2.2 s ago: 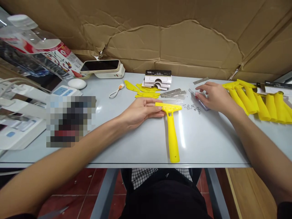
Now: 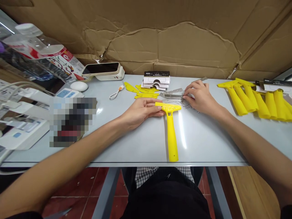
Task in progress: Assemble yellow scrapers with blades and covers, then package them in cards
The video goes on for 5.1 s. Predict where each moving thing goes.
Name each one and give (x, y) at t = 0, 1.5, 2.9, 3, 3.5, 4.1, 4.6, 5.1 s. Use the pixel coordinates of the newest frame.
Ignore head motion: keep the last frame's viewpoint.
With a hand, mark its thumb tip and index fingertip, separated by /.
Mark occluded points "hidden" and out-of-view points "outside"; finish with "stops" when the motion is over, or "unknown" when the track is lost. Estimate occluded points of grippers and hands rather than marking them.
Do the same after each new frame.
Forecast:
yellow scraper handle: (171, 128) (173, 132) (173, 134) (172, 134) (172, 137) stops
metal scraper blade: (173, 96) (169, 100) (169, 106) (169, 106) stops
left hand: (163, 107)/(163, 103) (166, 110)/(168, 106) (161, 108)/(158, 105) (161, 108)/(158, 104) (162, 110)/(159, 102) (162, 110)/(158, 102) (160, 108)/(156, 100) (162, 108)/(156, 100)
right hand: (184, 95)/(184, 98) (182, 103)/(180, 105) (180, 103)/(179, 102) (177, 105)/(180, 105) (176, 113)/(178, 109) (173, 110)/(177, 107) (175, 108)/(177, 106) (176, 111)/(178, 106)

